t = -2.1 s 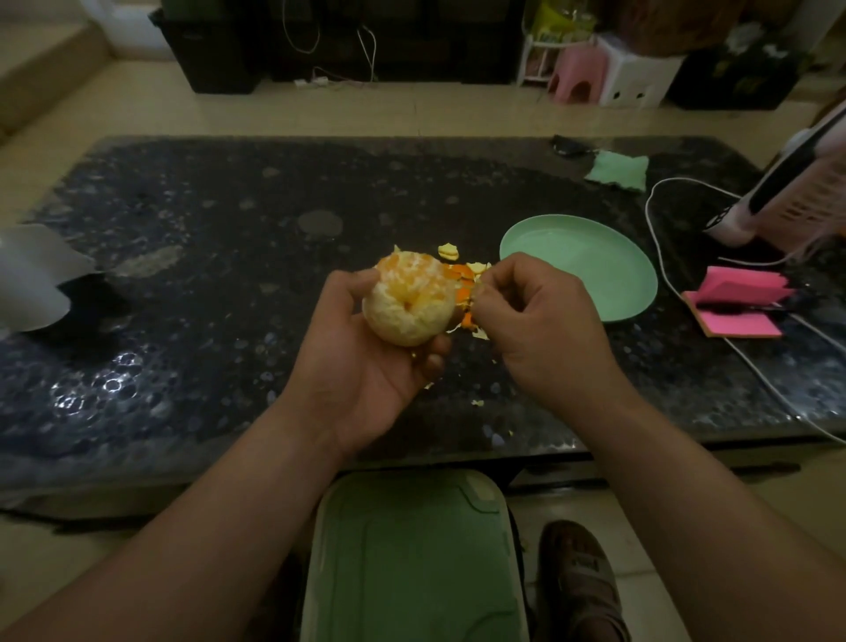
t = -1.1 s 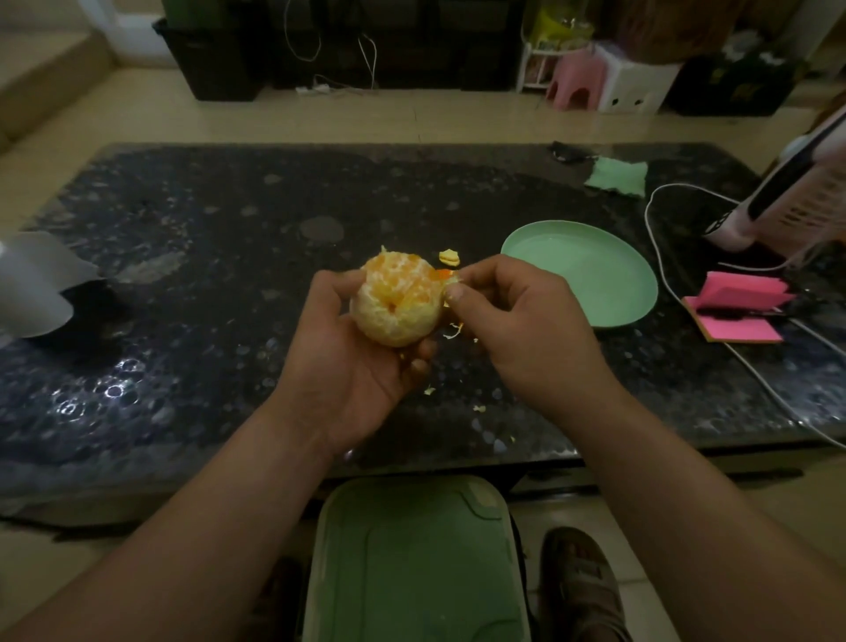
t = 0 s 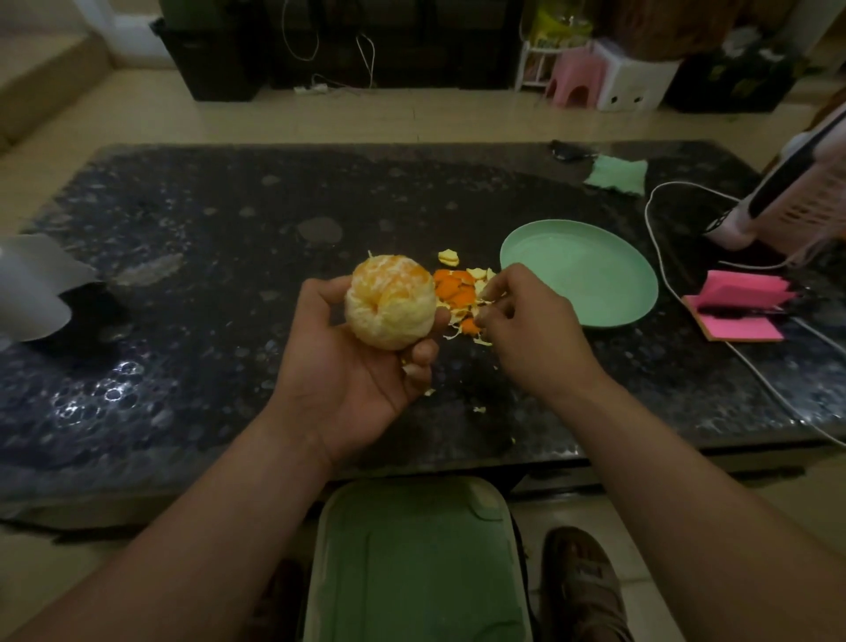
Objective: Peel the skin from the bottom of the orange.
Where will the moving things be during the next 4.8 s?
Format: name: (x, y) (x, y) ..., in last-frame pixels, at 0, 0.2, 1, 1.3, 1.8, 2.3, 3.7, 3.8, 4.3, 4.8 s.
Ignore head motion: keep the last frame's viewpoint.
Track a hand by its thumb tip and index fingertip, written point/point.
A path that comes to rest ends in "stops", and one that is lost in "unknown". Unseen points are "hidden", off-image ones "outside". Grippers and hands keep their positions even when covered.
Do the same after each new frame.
peeled orange: (390, 302) (381, 299) (413, 290) (414, 301) (420, 305) (414, 304) (416, 310) (418, 312) (421, 319) (428, 317)
left hand: (363, 280)/(435, 295) (356, 279)/(426, 291) (411, 274)/(440, 273) (427, 287)/(445, 281) (439, 294)/(454, 284) (424, 276)/(451, 278) (402, 269)/(448, 295) (408, 271)/(456, 297) (431, 289)/(455, 302) (417, 277)/(469, 302)
right hand: (490, 303)/(485, 301) (488, 313)/(484, 334) (451, 303)/(461, 315) (459, 309)/(466, 318) (470, 315)/(476, 329) (461, 305)/(470, 321) (490, 310)/(487, 296) (473, 294)/(474, 294) (466, 310)/(473, 320) (480, 304)/(481, 315)

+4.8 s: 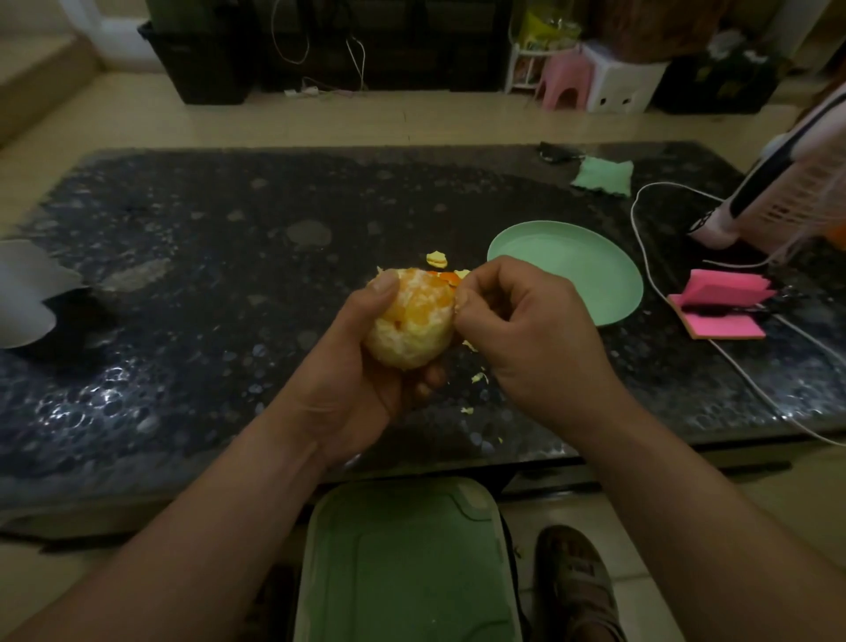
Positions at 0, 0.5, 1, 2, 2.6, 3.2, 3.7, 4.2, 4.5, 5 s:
peeled orange: (410, 319) (398, 314) (383, 310) (395, 324) (391, 317) (391, 309) (385, 299) (392, 296) (396, 300) (395, 306)
left hand: (398, 280)/(451, 304) (383, 271)/(439, 299) (354, 268)/(434, 302) (383, 277)/(437, 312) (372, 267)/(433, 297) (373, 269)/(423, 290) (377, 269)/(406, 277) (414, 286)/(401, 280) (423, 300)/(399, 283) (399, 291)/(427, 288)
right hand: (462, 305)/(464, 316) (474, 286)/(450, 291) (477, 309)/(485, 315) (443, 309)/(446, 320) (447, 301)/(441, 301) (477, 301)/(469, 305) (454, 297)/(459, 312) (432, 305)/(437, 313) (437, 310)/(445, 324) (441, 318)/(447, 325)

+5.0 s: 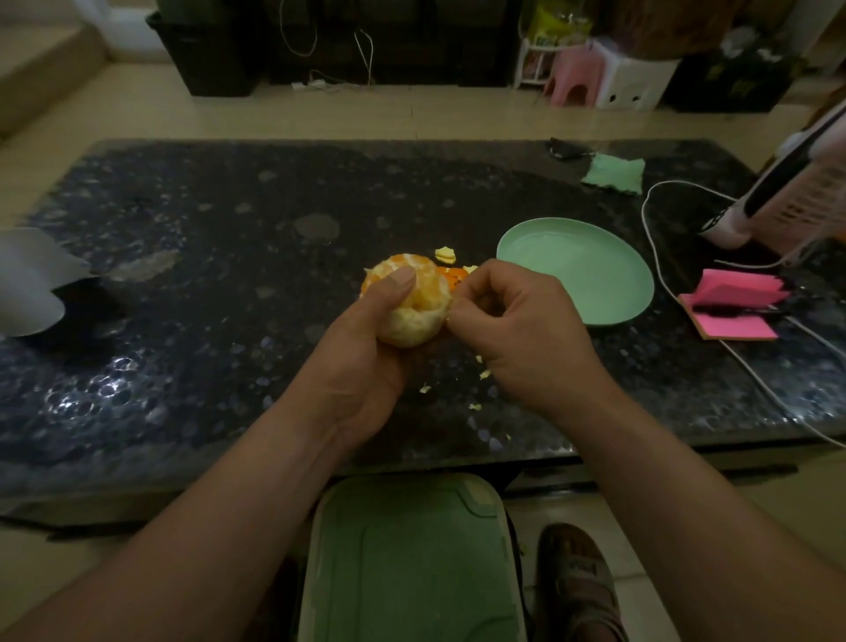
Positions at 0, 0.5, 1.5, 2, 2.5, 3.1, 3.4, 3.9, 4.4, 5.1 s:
peeled orange: (407, 300) (404, 303) (404, 305) (395, 306) (365, 303) (363, 301) (389, 305) (402, 306) (400, 291) (397, 293)
strip of white pith: hidden (440, 298) (452, 290) (464, 287) (467, 277) (501, 338) (499, 361) stops
left hand: (412, 285)/(439, 282) (394, 272)/(430, 277) (387, 272)/(444, 288) (375, 271)/(443, 289) (334, 268)/(413, 295) (333, 266)/(404, 283) (364, 271)/(427, 287) (381, 270)/(440, 285) (387, 280)/(425, 278) (380, 278)/(423, 270)
right hand: (453, 314)/(459, 321) (459, 293)/(452, 305) (467, 287)/(480, 304) (483, 283)/(494, 297) (499, 278)/(497, 294) (510, 349)/(521, 357) (501, 315)/(515, 331) (453, 293)/(447, 294) (425, 309)/(446, 334) (450, 314)/(458, 331)

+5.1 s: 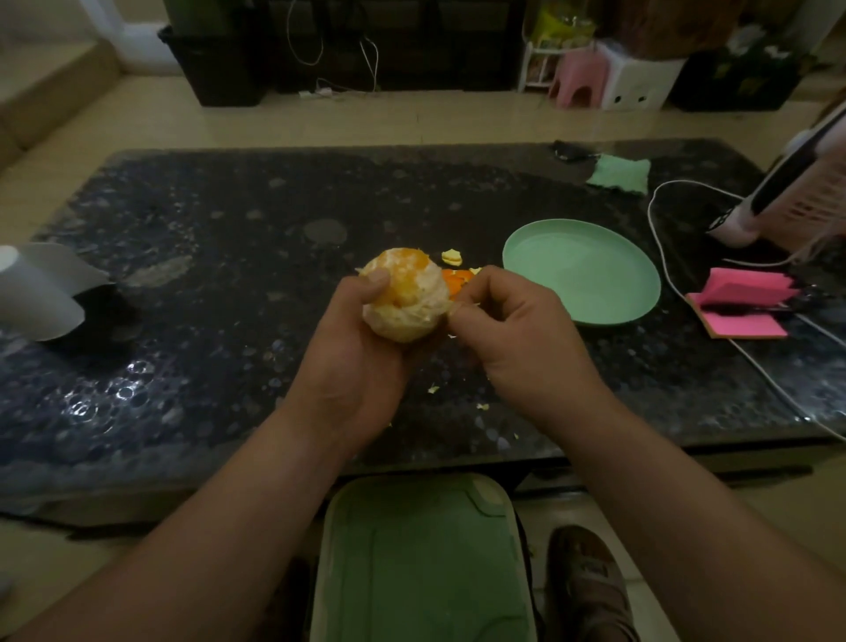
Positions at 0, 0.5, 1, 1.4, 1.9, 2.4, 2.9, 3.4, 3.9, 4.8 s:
peeled orange: (404, 294) (394, 300) (401, 306) (410, 316) (405, 320) (407, 317) (404, 318) (405, 313) (412, 322) (414, 315)
strip of white pith: (444, 307) (456, 295) (453, 291) (456, 305) hidden hidden hidden hidden hidden hidden
left hand: (388, 280)/(430, 271) (366, 269)/(435, 285) (376, 262)/(428, 277) (395, 267)/(444, 288) (386, 269)/(439, 303) (394, 268)/(437, 296) (395, 271)/(433, 295) (393, 260)/(438, 290) (422, 271)/(428, 295) (409, 268)/(436, 289)
right hand: (456, 314)/(465, 331) (479, 296)/(484, 310) (471, 291)/(475, 302) (484, 284)/(490, 290) (488, 327)/(487, 336) (487, 306)/(498, 321) (441, 308)/(449, 313) (461, 300)/(455, 293) (453, 323)/(460, 326) (475, 295)/(465, 290)

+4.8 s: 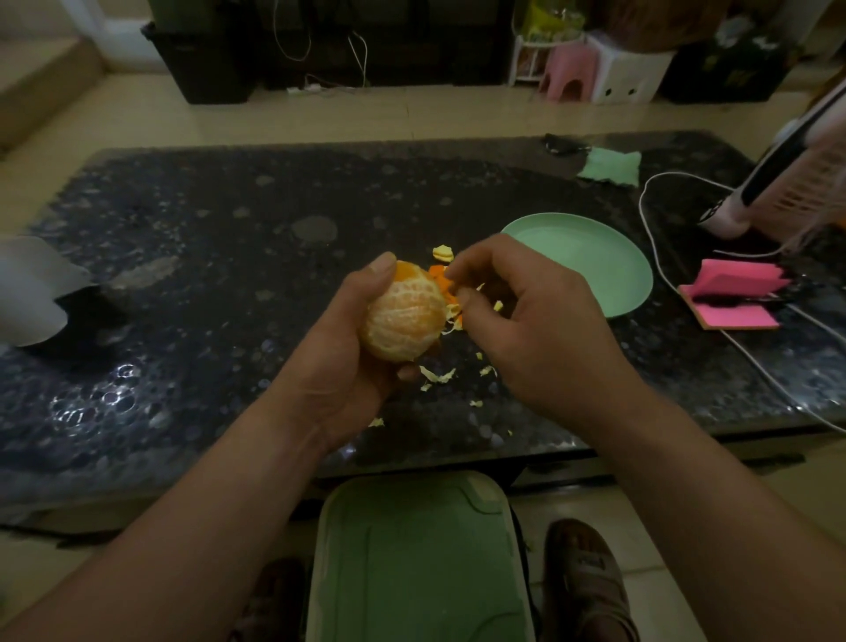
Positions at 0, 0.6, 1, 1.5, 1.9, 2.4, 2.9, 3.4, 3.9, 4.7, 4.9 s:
left hand: (396, 264)/(426, 285) (424, 281)/(430, 307) (399, 271)/(424, 288) (420, 285)/(403, 277) (417, 286)/(411, 269) (398, 267)/(426, 282) (380, 255)/(420, 274) (405, 263)/(429, 281) (392, 251)/(416, 275) (411, 267)/(402, 262) (409, 262)/(400, 260)
right hand: (465, 290)/(455, 285) (453, 317)/(467, 326) (468, 295)/(463, 304) (451, 323)/(457, 325) (462, 315)/(472, 323) (498, 291)/(489, 300) (449, 293)/(449, 309) (457, 306)/(458, 321) (456, 298)/(454, 304) (447, 308)/(454, 320) (436, 308)/(449, 315)

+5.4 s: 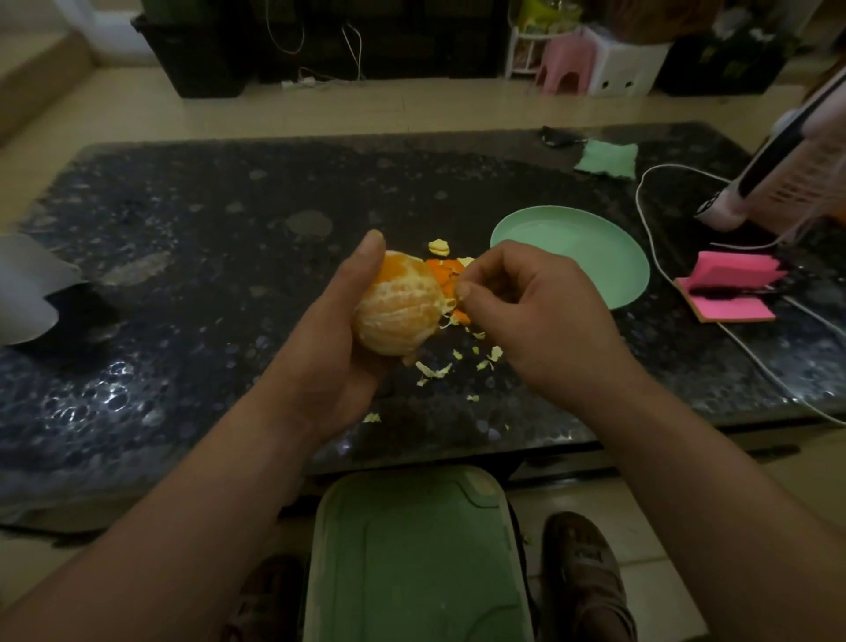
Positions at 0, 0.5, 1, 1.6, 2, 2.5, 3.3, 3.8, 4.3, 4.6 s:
peeled orange: (398, 304) (396, 307) (395, 308) (371, 299) (377, 298) (389, 303) (397, 288) (401, 282) stops
left hand: (382, 246)/(417, 270) (383, 243)/(416, 265) (378, 248)/(425, 278) (347, 240)/(412, 267) (352, 243)/(412, 274) (375, 245)/(415, 277) (368, 257)/(416, 270) (387, 256)/(425, 256) (424, 273)/(411, 273) (416, 267)/(419, 270)
right hand: (462, 288)/(463, 294) (447, 306)/(448, 315) (450, 305)/(449, 315) (475, 280)/(469, 298) (474, 277)/(468, 294) (436, 308)/(435, 306) (480, 281)/(482, 295) (438, 288)/(447, 291) (447, 294)/(460, 312) (455, 285)/(457, 303)

